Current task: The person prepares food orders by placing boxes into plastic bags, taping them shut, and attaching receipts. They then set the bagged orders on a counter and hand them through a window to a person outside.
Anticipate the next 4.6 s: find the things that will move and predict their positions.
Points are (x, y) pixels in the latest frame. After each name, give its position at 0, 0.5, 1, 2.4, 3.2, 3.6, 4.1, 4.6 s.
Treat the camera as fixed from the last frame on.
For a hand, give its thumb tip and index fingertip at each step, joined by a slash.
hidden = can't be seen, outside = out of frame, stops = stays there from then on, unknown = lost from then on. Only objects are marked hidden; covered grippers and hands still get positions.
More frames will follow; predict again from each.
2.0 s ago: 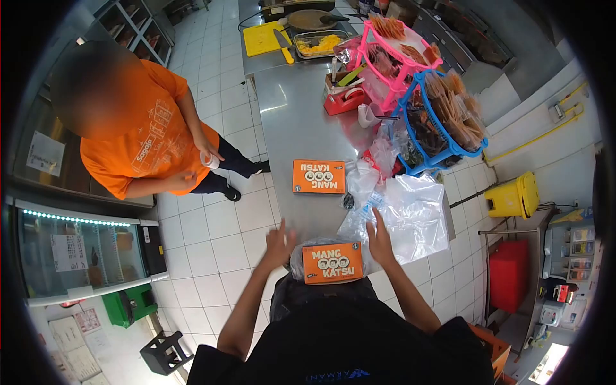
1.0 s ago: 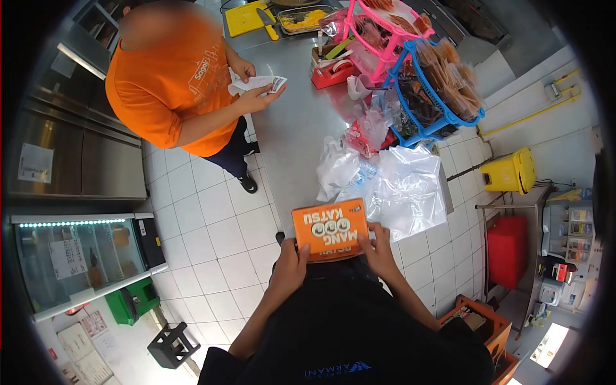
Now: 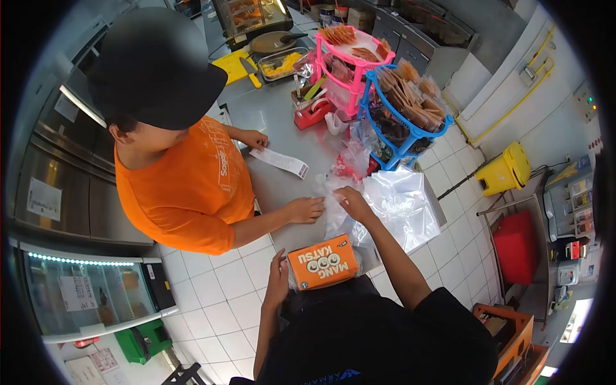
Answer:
left hand: (285, 262)/(284, 251) (291, 255)/(293, 254) (294, 245)/(298, 250) (293, 271)/(288, 268) (292, 289)/(292, 288) (286, 281)/(282, 272) (291, 256)/(301, 246) (314, 248)/(317, 237)
right hand: (340, 202)/(335, 191) (350, 250)/(349, 244) (347, 243)/(343, 237) (354, 267)/(359, 264) (361, 271)/(364, 275) (361, 267)/(362, 262) (351, 244)/(346, 236) (350, 243)/(348, 240)

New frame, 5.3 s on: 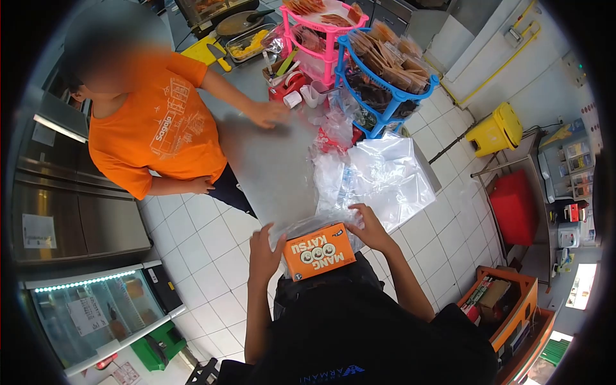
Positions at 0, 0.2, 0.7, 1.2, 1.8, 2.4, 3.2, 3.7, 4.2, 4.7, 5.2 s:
clear plastic bag: (308, 229) (312, 227) (277, 259) (279, 261) (283, 263) (283, 265) (299, 258) (302, 262) (299, 263) (308, 264) (297, 261)
left hand: (284, 234)/(277, 226) (279, 243)/(278, 245) (258, 257)/(263, 256) (274, 264)/(261, 260) (288, 285)/(290, 274) (298, 281)/(294, 275) (283, 259)/(275, 252) (273, 287)/(271, 286) (272, 293)/(262, 282) (276, 238)/(285, 230) (262, 272)/(230, 254)
right hand: (349, 221)/(353, 210) (354, 234)/(356, 223) (360, 241)/(361, 231) (356, 243)/(361, 227) (361, 257)/(355, 252) (351, 270)/(348, 257) (347, 242)/(356, 240) (351, 252)/(357, 247) (352, 250)/(361, 234) (351, 261)/(343, 237) (374, 232)/(368, 204)

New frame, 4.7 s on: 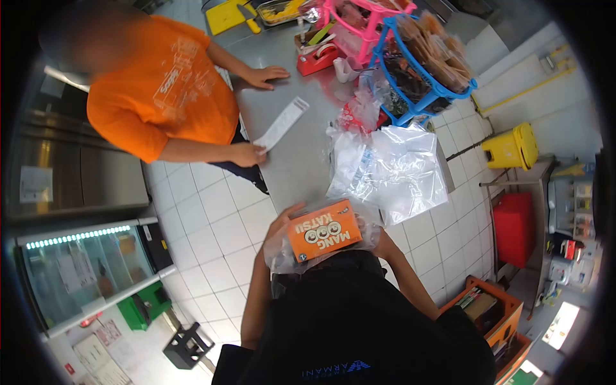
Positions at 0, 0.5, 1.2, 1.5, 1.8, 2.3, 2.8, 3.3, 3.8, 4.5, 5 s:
clear plastic bag: (314, 243) (303, 238) (317, 234) (316, 229) (327, 229) (313, 230) (311, 232) (304, 238) (311, 238) (300, 234) (307, 237)
white paper receipt: (282, 124) (282, 124) (282, 124) (282, 124) (282, 124) (282, 124) (303, 138) (320, 243) (325, 247) (335, 243) (338, 235)
left hand: (286, 212)/(296, 204) (267, 246)/(234, 221) (340, 235)/(322, 217) (340, 231)/(333, 220) (333, 239)/(336, 232) (289, 240)/(280, 227) (281, 251)/(266, 230) (283, 277)/(268, 243) (277, 285)/(282, 240) (280, 262)/(274, 247) (313, 285)/(315, 267)
right hand: (357, 246)/(353, 220) (389, 222)/(387, 192) (345, 231)/(343, 225) (351, 233)/(341, 228) (373, 227)/(370, 209) (310, 153)/(305, 152) (318, 154)/(331, 144) (320, 263)/(316, 270) (328, 264)/(321, 270) (327, 267)/(320, 262) (331, 253)/(320, 253)

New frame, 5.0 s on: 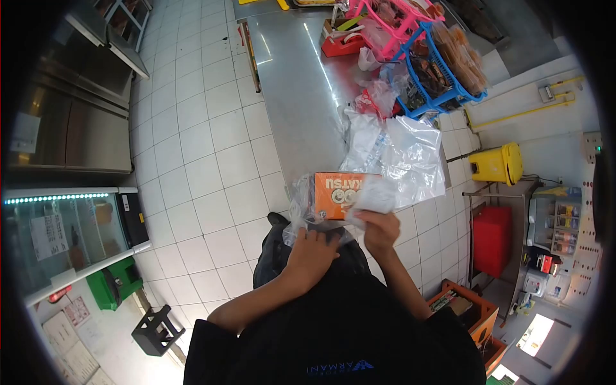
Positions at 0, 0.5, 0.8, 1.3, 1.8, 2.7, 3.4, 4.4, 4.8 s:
clear plastic bag: (322, 208) (325, 204) (324, 204) (327, 201) (338, 200) (347, 197) (344, 205) (357, 203) (354, 193)
white paper receipt: (373, 197) (336, 231) (334, 216) (330, 215) (344, 202) (350, 192) (343, 181) (342, 201) (341, 197)
left hand: (332, 256)/(335, 236) (319, 243)/(321, 215) (311, 232)/(306, 228) (297, 204)/(311, 197) (326, 209)/(328, 191) (326, 207)/(328, 191) (313, 175)/(310, 165) (349, 188)/(351, 175) (338, 223)/(344, 203)
right hand: (364, 216)/(356, 214) (347, 247)/(346, 249) (341, 246)/(348, 246) (329, 238)/(325, 223) (344, 203)/(349, 184) (351, 202)/(356, 188) (357, 197)/(363, 184) (366, 243)/(364, 236) (375, 204)/(375, 185)

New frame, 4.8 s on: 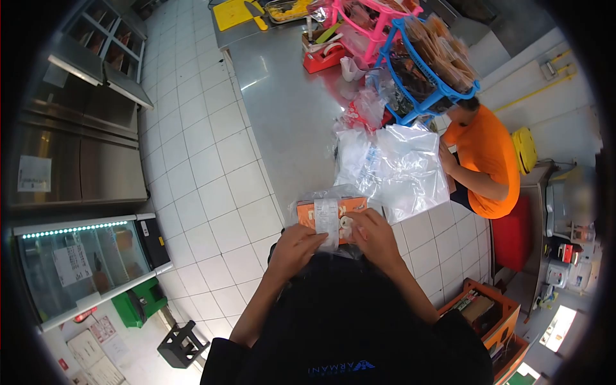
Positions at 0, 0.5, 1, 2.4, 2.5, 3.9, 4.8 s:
clear plastic bag: (332, 221) (331, 222) (328, 215) (333, 233) (333, 232) (321, 215) (334, 221)
left hand: (320, 250)/(324, 232) (314, 254)/(272, 202) (340, 235)/(329, 229) (361, 261)/(355, 251) (361, 259)/(355, 248) (350, 231)/(349, 206) (351, 222)/(352, 209)
right hand: (355, 230)/(351, 212) (352, 239)/(365, 197) (337, 247)/(331, 232) (341, 277)/(336, 264) (341, 279)/(336, 266) (328, 226)/(327, 210) (343, 210)/(348, 203)

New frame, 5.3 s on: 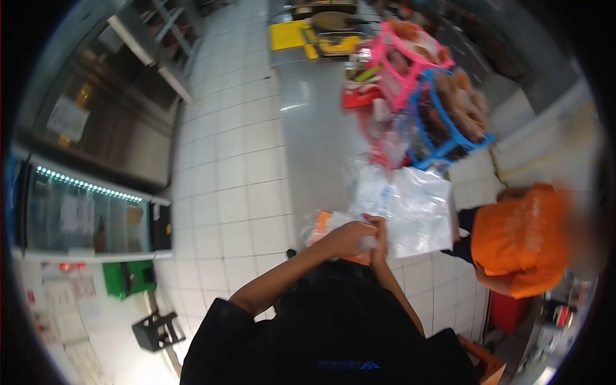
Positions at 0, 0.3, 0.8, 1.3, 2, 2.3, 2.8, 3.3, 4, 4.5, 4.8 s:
orange Mang Katsu box: (335, 234) (335, 234) (347, 243) (346, 238) (324, 246) (324, 246) (324, 246) (361, 246) (358, 254) (328, 219) (389, 204)
orange Mang Katsu box: hidden hidden hidden hidden hidden hidden hidden hidden hidden (341, 216) (377, 197)
orange Mang Katsu box: hidden hidden hidden hidden hidden hidden hidden hidden hidden (357, 224) (376, 197)
clear plastic bag: (337, 232) (344, 236) (337, 241) (338, 239) (337, 238) (329, 240) (333, 254) (350, 242) (345, 251) (347, 224) (414, 218)
white paper receipt: hidden hidden hidden hidden hidden hidden hidden (343, 232) (346, 215) (351, 191) (404, 235)
left hand: (373, 249)/(375, 240) (368, 243)/(355, 242) (359, 230)/(334, 241) (363, 239)/(343, 247) (369, 229)/(361, 228) (359, 239)/(360, 218) (352, 241)/(366, 225) (357, 246)/(357, 244) (394, 289)/(347, 276) (358, 180)/(313, 226) (350, 42)/(305, 180)
right hand: (376, 229)/(370, 219) (383, 222)/(365, 220) (365, 236)/(347, 237) (363, 233)/(362, 234) (353, 255)/(351, 213) (347, 245)/(342, 230) (343, 247)/(337, 241) (387, 228)/(372, 220) (375, 239)/(369, 236) (352, 224)/(341, 201) (367, 261)/(395, 211)

